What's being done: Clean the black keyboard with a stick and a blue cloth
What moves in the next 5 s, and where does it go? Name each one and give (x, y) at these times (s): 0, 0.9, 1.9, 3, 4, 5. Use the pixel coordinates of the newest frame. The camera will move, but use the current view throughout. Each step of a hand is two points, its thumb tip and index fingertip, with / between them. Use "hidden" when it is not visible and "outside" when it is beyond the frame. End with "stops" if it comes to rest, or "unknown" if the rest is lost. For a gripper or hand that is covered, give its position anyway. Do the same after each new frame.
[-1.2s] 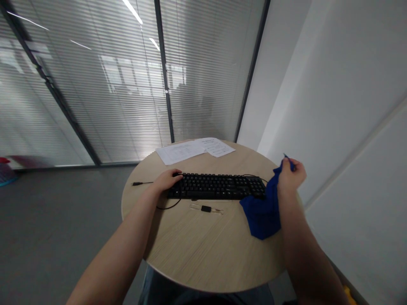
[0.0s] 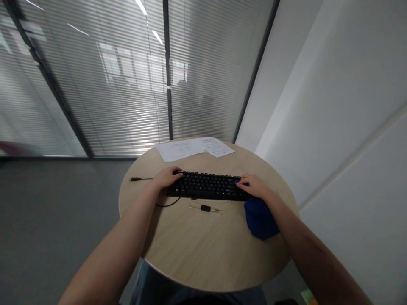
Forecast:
right hand: (237, 185)/(237, 188) (239, 184)/(236, 184) (244, 182)/(242, 183) (243, 183)/(240, 183) (243, 182)/(239, 184) (247, 183)/(244, 185)

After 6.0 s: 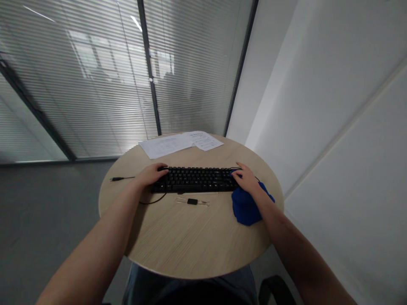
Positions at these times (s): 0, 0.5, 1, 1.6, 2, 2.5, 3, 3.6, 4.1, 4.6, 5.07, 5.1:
right hand: (234, 174)/(232, 176) (245, 168)/(242, 170) unknown

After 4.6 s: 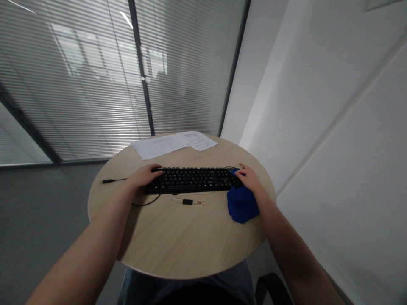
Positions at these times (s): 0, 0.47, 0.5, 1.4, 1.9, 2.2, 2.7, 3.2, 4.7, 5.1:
right hand: (236, 173)/(235, 174) (236, 173)/(235, 174) (236, 173)/(235, 174) (240, 173)/(239, 175) (241, 174)/(243, 163) (238, 174)/(240, 164) (238, 174)/(238, 164) (239, 173)/(238, 164) (239, 174)/(237, 165) (240, 174)/(238, 168)

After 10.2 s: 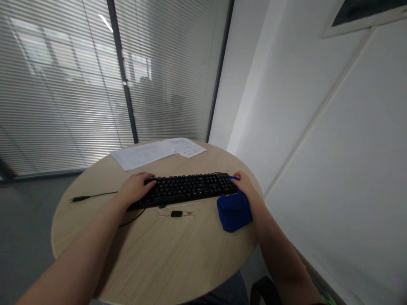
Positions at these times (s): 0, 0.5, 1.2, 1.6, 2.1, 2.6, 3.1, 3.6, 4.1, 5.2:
left hand: (156, 181)/(155, 177) (163, 181)/(160, 175) (166, 184)/(163, 177) stops
right hand: (232, 180)/(232, 178) (234, 181)/(232, 183) (236, 190)/(234, 190) (237, 191)/(233, 188) (238, 192)/(234, 188) (240, 196)/(236, 192) (239, 194)/(235, 190) (237, 188)/(234, 186) (233, 196)/(227, 192) (229, 194)/(225, 192)

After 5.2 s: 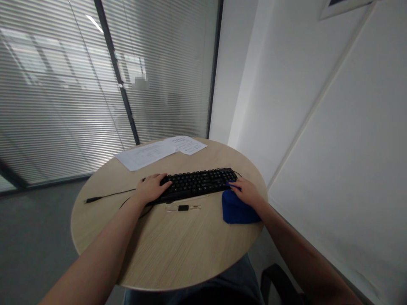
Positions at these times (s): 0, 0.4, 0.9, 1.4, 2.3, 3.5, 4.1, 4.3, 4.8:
left hand: (171, 181)/(167, 175) (170, 181)/(166, 175) (171, 181)/(167, 175) (171, 181)/(167, 175) (171, 182)/(168, 175) (120, 165)/(137, 165) (161, 178)/(160, 176) (161, 179)/(161, 176) (171, 181)/(168, 175)
right hand: (232, 187)/(229, 185) (233, 187)/(229, 185) (234, 184)/(231, 182) (232, 186)/(227, 181) (232, 175)/(229, 174) (232, 181)/(228, 181) stops

